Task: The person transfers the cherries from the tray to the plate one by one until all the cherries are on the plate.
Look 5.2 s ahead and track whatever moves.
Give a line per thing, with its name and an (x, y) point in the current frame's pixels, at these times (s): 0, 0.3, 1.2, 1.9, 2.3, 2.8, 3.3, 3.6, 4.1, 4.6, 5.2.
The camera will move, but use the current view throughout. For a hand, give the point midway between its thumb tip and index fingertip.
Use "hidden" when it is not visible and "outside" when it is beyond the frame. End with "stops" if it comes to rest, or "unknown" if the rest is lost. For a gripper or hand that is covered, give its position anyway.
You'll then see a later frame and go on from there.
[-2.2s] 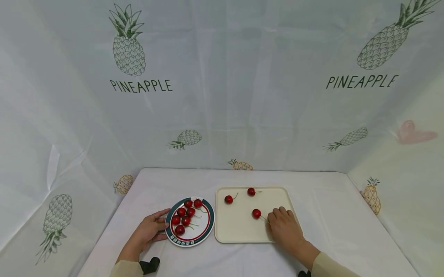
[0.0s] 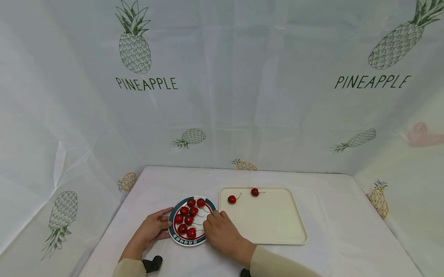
right hand: (208, 232) (206, 232) (205, 232) (207, 229) (211, 224) (217, 218) (235, 207) (249, 201) (268, 194) stops

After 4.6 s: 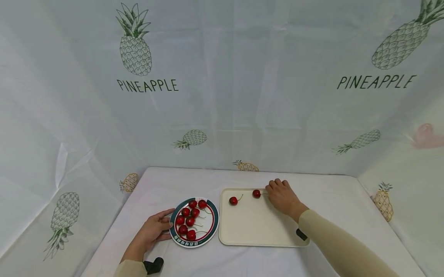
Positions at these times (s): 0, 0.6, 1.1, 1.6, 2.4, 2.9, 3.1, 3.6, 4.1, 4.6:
red cherry with stem: (257, 194) (256, 194) (255, 193) (248, 194) (234, 196) (217, 204) (210, 209) (199, 218) (198, 222) (198, 225)
right hand: (273, 195) (271, 195) (270, 196) (263, 196) (249, 201) (231, 208) (225, 213) (214, 221) (212, 225) (211, 227)

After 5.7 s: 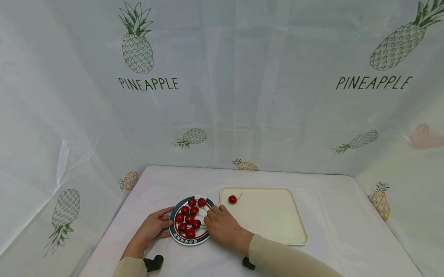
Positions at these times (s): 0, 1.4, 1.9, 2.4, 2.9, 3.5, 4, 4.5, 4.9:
right hand: (210, 227) (226, 207) (241, 192) (245, 195) (245, 197) (247, 197) (248, 199) (247, 200) (244, 200)

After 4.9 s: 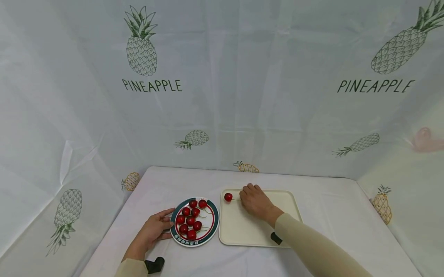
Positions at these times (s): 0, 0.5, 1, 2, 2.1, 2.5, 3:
red cherry with stem: (228, 197) (221, 197) (210, 208) (202, 216) stops
right hand: (246, 202) (237, 203) (227, 213) (218, 221) stops

